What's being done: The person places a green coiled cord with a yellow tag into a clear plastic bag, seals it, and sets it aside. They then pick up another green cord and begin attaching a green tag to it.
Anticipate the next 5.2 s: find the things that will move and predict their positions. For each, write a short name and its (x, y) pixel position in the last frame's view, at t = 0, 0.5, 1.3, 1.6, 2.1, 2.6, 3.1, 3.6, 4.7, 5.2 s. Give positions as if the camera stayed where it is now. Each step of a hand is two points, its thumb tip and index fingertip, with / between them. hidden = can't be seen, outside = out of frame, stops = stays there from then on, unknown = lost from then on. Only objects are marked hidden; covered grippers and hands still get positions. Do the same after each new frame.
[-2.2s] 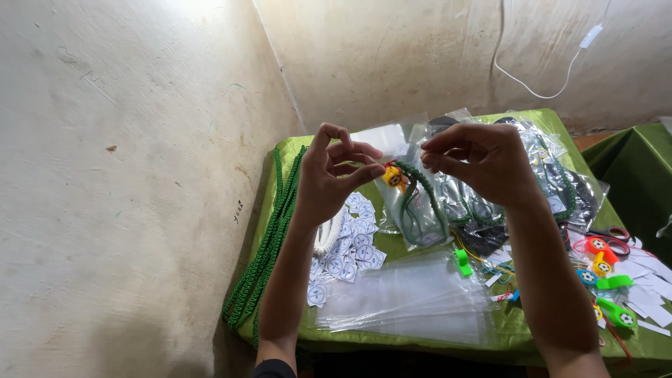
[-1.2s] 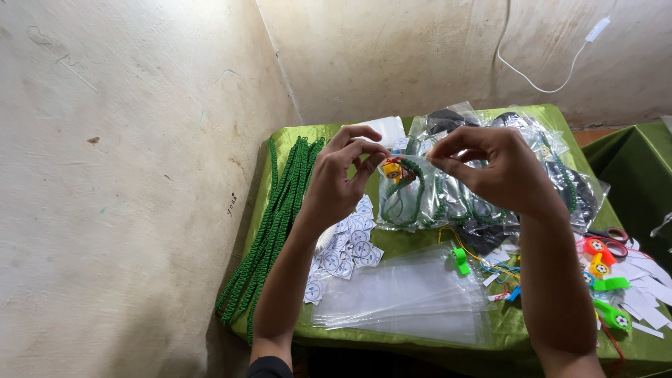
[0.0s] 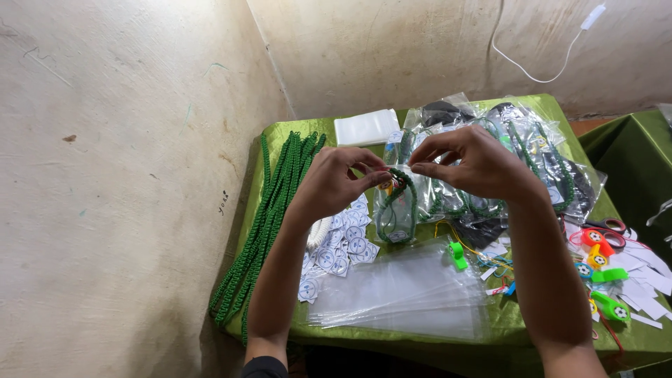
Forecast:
clear bag with green cord and yellow whistle: (396, 204) (370, 204) (362, 192) (367, 181) (367, 181) (382, 179) (389, 174) (373, 188) stops
clear bag with green cord and blue whistle: (399, 158) (399, 158) (399, 158) (399, 158) hidden hidden hidden (412, 161) (422, 149) (417, 162)
left hand: (389, 177)/(387, 171) (387, 175)/(382, 169) (361, 143)/(360, 145) (368, 139)/(360, 130) (396, 185)/(387, 148) (422, 180)/(396, 148) (422, 181)/(396, 152) (425, 178)/(394, 151) (414, 156)/(390, 138) (413, 152)/(417, 131)
right hand: (414, 171)/(407, 168) (410, 165)/(402, 165) (378, 173)/(371, 133) (383, 155)/(383, 122) (387, 141)/(393, 118) (388, 142)/(400, 133) (383, 141)/(401, 130) (419, 114)/(417, 108) (434, 94)/(447, 71) (439, 122)/(439, 81)

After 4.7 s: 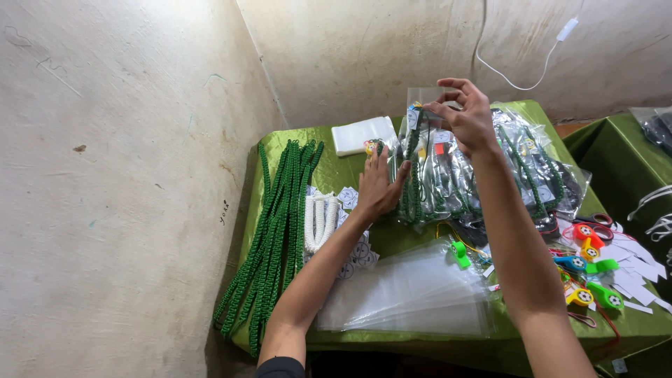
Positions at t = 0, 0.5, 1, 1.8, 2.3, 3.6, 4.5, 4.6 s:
clear bag with green cord and blue whistle: (422, 155) (422, 167) (436, 181) (418, 188) (417, 184) (402, 191) (418, 169) (415, 168)
left hand: (412, 163)/(387, 146) (414, 158)/(416, 139) (407, 146)/(413, 132) (393, 144)/(380, 133) (392, 142)/(391, 137) (388, 133)/(389, 128) (394, 183)/(381, 156) (395, 181)/(383, 155)
right hand: (429, 104)/(440, 82) (439, 129)/(438, 91) (449, 144)/(444, 114) (457, 165)/(445, 150) (442, 151)/(435, 133) (397, 131)/(395, 127) (424, 113)/(422, 114) (418, 119)/(418, 120)

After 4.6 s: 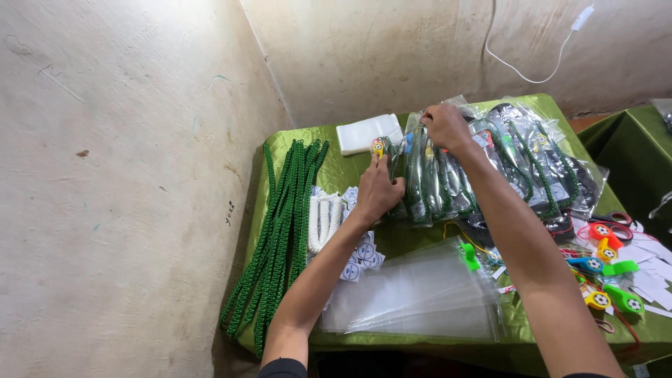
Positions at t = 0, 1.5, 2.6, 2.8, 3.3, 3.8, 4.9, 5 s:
left hand: (398, 183)/(386, 157) (397, 181)/(386, 156) (388, 163)/(377, 138) (390, 163)/(377, 139) (404, 175)/(385, 154) (423, 173)/(397, 148) unknown
right hand: (422, 119)/(423, 120) (411, 128)/(415, 124) (387, 123)/(392, 130) (393, 127)/(393, 127) (400, 125)/(399, 127) (399, 130)/(395, 130) (399, 146)/(389, 135) (400, 146)/(389, 135)

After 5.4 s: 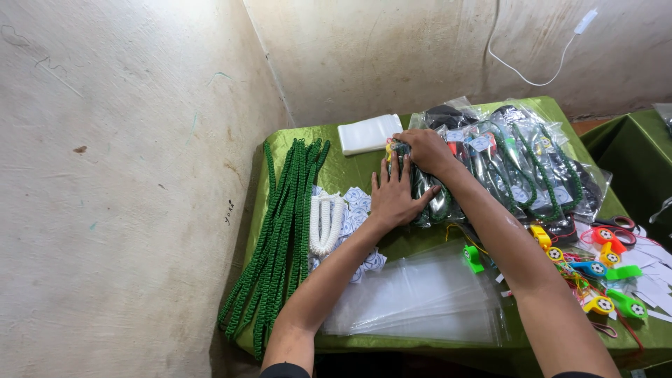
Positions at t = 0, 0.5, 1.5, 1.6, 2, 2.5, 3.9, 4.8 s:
green braided cord: hidden hidden hidden hidden hidden hidden (285, 212) (306, 229)
left hand: (439, 189)/(406, 156) (439, 191)/(405, 156) (440, 190)/(404, 153) (440, 184)/(403, 151) (379, 138)/(375, 134) (308, 161)/(305, 173) (292, 143)/(292, 150) (299, 134)/(304, 130)
right hand: (410, 143)/(395, 136) (412, 141)/(394, 135) (413, 139)/(395, 132) (419, 127)/(399, 117) (457, 185)/(448, 184) (466, 218)/(460, 215) (495, 204)/(486, 202) (479, 216)/(469, 212)

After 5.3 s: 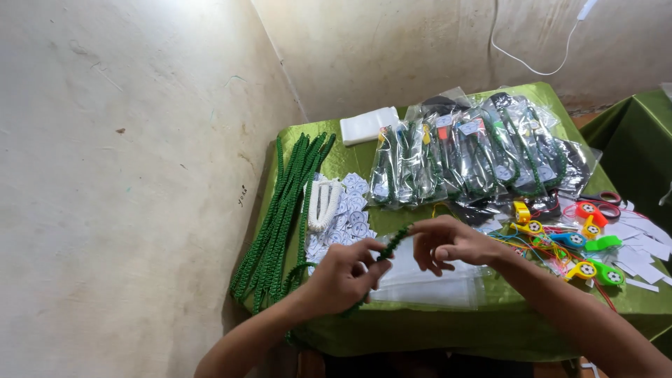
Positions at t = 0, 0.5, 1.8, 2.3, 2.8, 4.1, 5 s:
green braided cord: (352, 299) (408, 293) (415, 261) (405, 258) (391, 267) stops
left hand: (389, 270)/(391, 262) (417, 304)/(424, 310) (413, 193)/(414, 198) (402, 191)/(410, 194) (421, 201)/(414, 223) stops
right hand: (436, 256)/(398, 245) (436, 207)/(431, 224) (415, 211)/(410, 202) (418, 214)/(413, 213) (427, 201)/(420, 206) (428, 205)/(425, 209) (427, 201)/(424, 210)

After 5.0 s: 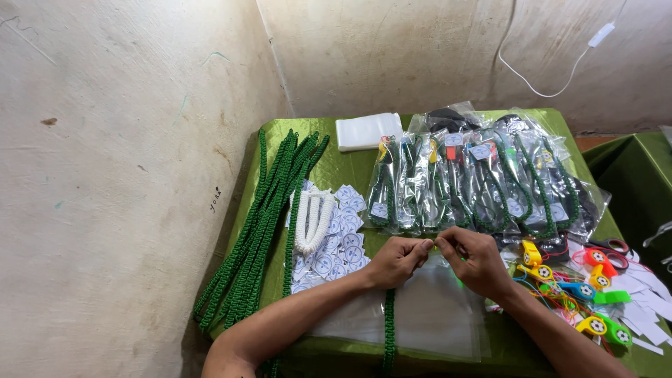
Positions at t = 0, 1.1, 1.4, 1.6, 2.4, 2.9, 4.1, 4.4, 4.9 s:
green braided cord: (390, 309) (392, 306) (390, 306) (393, 306) (392, 304) (390, 304) (398, 301) (400, 300) (405, 300)
left hand: (430, 235)/(421, 265) (433, 239)/(429, 264) (430, 235)/(426, 264) (427, 238)/(438, 254) (428, 237)/(427, 265) (429, 238)/(438, 256) (432, 244)/(438, 259) (436, 248)/(438, 267) (439, 252)/(441, 269)
right hand: (440, 237)/(435, 246) (451, 229)/(445, 236) (452, 226)/(445, 234) (454, 225)/(447, 234) (457, 225)/(446, 234) (456, 227)/(446, 236) (462, 220)/(450, 227) (449, 230)/(447, 243) (451, 232)/(450, 244)

